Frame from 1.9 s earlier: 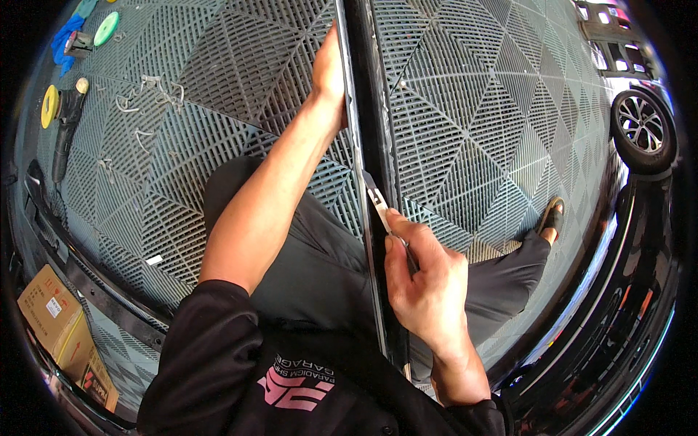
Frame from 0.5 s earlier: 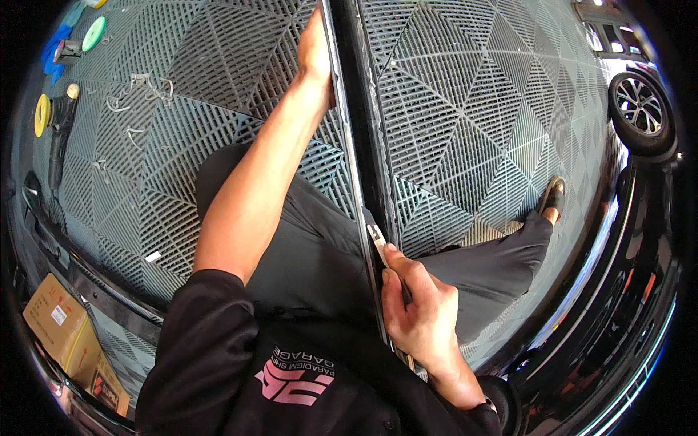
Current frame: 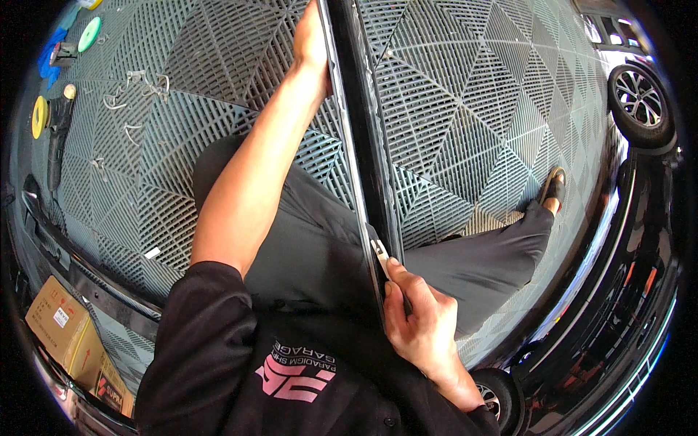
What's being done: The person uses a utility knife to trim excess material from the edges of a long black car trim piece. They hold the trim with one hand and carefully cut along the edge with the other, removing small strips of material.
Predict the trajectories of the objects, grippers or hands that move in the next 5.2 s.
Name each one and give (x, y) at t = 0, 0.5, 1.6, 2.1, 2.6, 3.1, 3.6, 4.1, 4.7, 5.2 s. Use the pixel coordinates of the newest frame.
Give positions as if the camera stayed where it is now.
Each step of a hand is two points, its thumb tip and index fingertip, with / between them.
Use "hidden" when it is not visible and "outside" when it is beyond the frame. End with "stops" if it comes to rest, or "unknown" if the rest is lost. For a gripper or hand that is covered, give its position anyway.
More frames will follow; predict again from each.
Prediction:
long black car trim piece: (361, 125) (362, 134) (362, 146) (360, 148) (357, 154) (360, 163) (351, 134) (359, 111) (356, 112) (391, 115)
silver utility knife: (384, 258) (386, 274) (388, 297) (390, 308) (388, 321) (391, 330) (482, 325) (430, 197) (424, 191) (443, 171)
thin strip of clear film: hidden hidden hidden hidden hidden hidden hidden hidden (343, 129) (370, 175)
left hand: outside/(343, 22) outside/(343, 23) outside/(342, 25) outside/(342, 26) outside/(341, 26) outside/(343, 26) outside/(325, 31) outside/(354, 18) (354, 120)/(334, 142) (338, 205)/(328, 214)
right hand: (393, 286)/(393, 262) (399, 303)/(396, 284) (400, 325)/(399, 305) (399, 336)/(400, 315) (401, 346)/(399, 330) (403, 354)/(400, 337) (467, 332)/(475, 322) (374, 229)/(384, 164) (371, 225)/(377, 169) (399, 188)/(395, 153)

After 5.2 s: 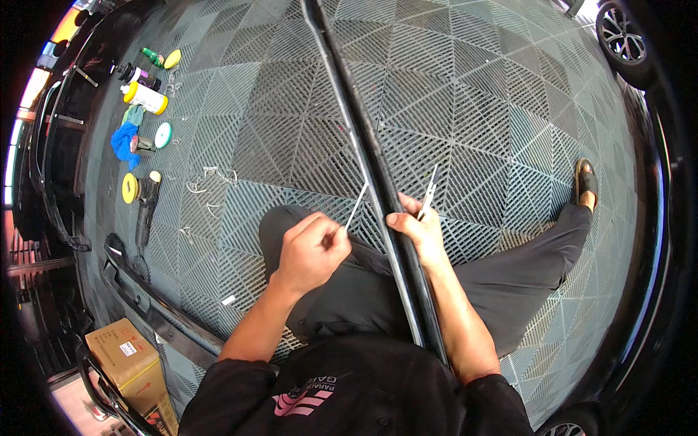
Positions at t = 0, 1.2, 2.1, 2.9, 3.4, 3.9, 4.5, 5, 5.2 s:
long black car trim piece: (374, 169) (371, 177) (385, 174) (409, 185) (399, 175) (400, 159) (375, 138) (352, 116) (345, 116)
silver utility knife: (428, 197) (424, 196) (434, 188) (452, 184) (447, 179) (449, 182) (432, 175) (411, 160) (402, 152)
thin strip of clear film: (356, 208) (367, 223) (375, 237) (218, 371) (390, 261) (274, 210) (196, 172) (213, 176) (217, 173)
left hand: (339, 231)/(333, 236) (373, 226)/(360, 235) (381, 222)/(360, 212) (220, 380)/(219, 381) (412, 268)/(397, 269) (364, 253)/(371, 238) (189, 174)/(185, 168) (200, 180)/(199, 174) (203, 176)/(200, 172)
right hand: (390, 217)/(392, 196) (387, 214)/(390, 193) (397, 206)/(399, 184) (417, 198)/(414, 183) (407, 198)/(410, 177) (412, 199)/(409, 181) (395, 194)/(394, 177) (376, 180)/(376, 167) (366, 172)/(366, 160)

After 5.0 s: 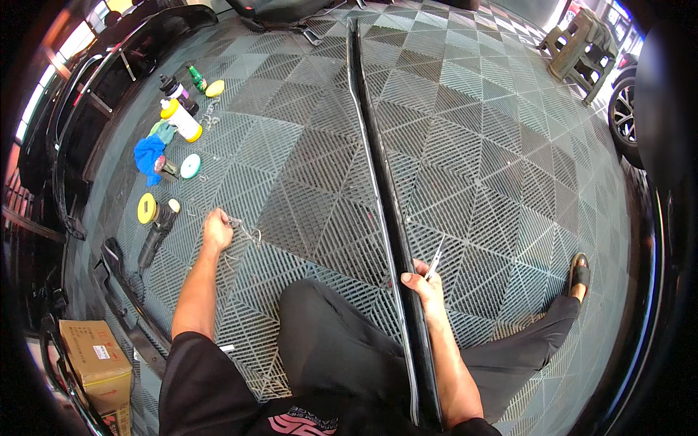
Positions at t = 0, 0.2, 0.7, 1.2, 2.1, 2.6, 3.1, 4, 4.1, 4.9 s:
long black car trim piece: (390, 213) (384, 211) (372, 191) (364, 172) (347, 49) (329, 53) (333, 23) (335, 80) (334, 79) (336, 101)
silver utility knife: (435, 262) (429, 254) (405, 191) (386, 132) (350, 15) (337, 26) (356, 17) (349, 29) (362, 37) (324, 55)
left hand: (221, 224)/(222, 219) (225, 222)/(223, 216) (314, 239)/(312, 232) (242, 309)/(225, 311) (262, 307)/(233, 312) (273, 179)/(270, 174) outside (345, 119)/(365, 119) (346, 120)/(363, 120) (343, 135)/(359, 135)
right hand: (403, 276)/(401, 262) (395, 268)/(394, 254) (370, 207)/(367, 201) (356, 149)/(351, 160) (332, 25)/(330, 37) (321, 33)/(315, 45) (345, 21)/(340, 30) (349, 29)/(352, 39) (363, 37)/(362, 48) (332, 56)/(333, 56)

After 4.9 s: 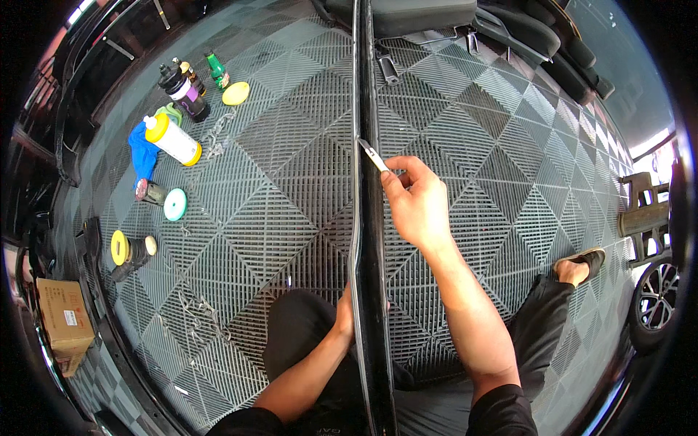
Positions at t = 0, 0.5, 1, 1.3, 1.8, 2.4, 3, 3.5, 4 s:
left hand: (355, 279)/(376, 279) (353, 280)/(375, 282) (352, 280)/(373, 293) (351, 280)/(373, 288) (350, 274)/(376, 272) (351, 275)/(379, 274) (343, 248)/(379, 252) (341, 225)/(367, 227) (344, 220)/(371, 236)
right hand: (389, 175)/(392, 167) (392, 179)/(395, 174) (389, 176)/(390, 172) (384, 175)/(385, 172) (378, 174)/(381, 174) (377, 181)/(379, 181) (386, 176)/(387, 172) (379, 170)/(377, 159) (374, 177)/(372, 167)

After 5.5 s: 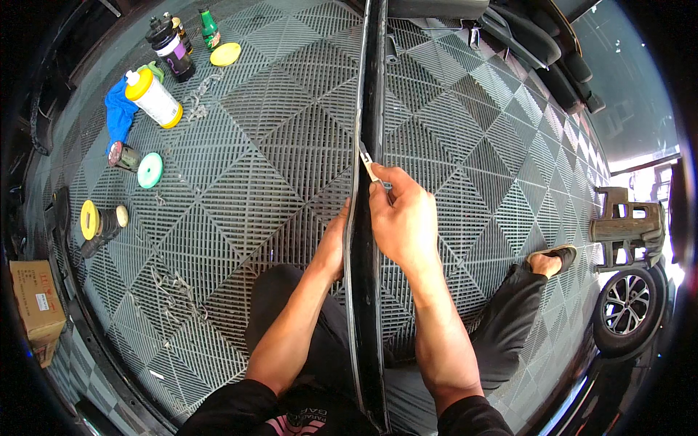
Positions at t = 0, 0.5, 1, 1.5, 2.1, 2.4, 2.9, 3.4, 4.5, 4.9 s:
long black car trim piece: (363, 196) (363, 199) (362, 204) (362, 210) (368, 203) (368, 208) (368, 212) (368, 214) (367, 222) (363, 228)
silver utility knife: (371, 169) (371, 186) (369, 199) (368, 210) (368, 227) (366, 234) (365, 247) (364, 260) (362, 283) (360, 291)
left hand: (342, 197)/(369, 210) (343, 198)/(370, 210) (342, 200)/(370, 211) (343, 201)/(370, 213) (343, 202)/(366, 223) (343, 204)/(365, 218) (342, 200)/(362, 230) (342, 201)/(363, 231) (341, 200)/(372, 220) (341, 202)/(370, 216)
right hand: (380, 186)/(377, 171) (379, 205)/(379, 191) (377, 220)/(377, 204) (375, 232)/(376, 214) (373, 249)/(375, 228) (372, 256)/(374, 236) (370, 272)/(372, 252) (368, 284)/(370, 263) (368, 308)/(369, 286) (367, 317)/(368, 294)

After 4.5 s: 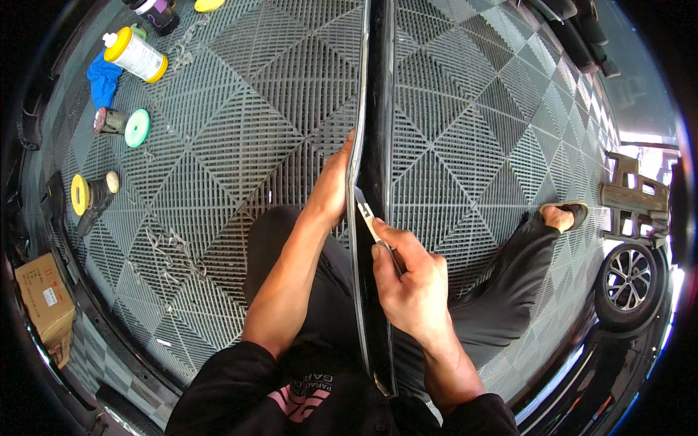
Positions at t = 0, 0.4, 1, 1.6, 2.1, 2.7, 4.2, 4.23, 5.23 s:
long black car trim piece: (374, 153) (369, 160) (369, 169) (370, 172) (368, 177) (368, 157) (367, 156) (367, 156) (371, 150)
silver utility knife: (371, 221) (369, 231) (368, 250) (370, 267) (369, 277) (406, 129) (382, 110) (382, 110) (377, 172)
right hand: (378, 252)/(379, 225) (377, 263)/(378, 235) (380, 281)/(379, 258) (379, 297)/(379, 270) (380, 305)/(378, 284) (417, 157)/(418, 133) (394, 129)/(391, 108) (394, 132)/(391, 110) (387, 198)/(385, 174)

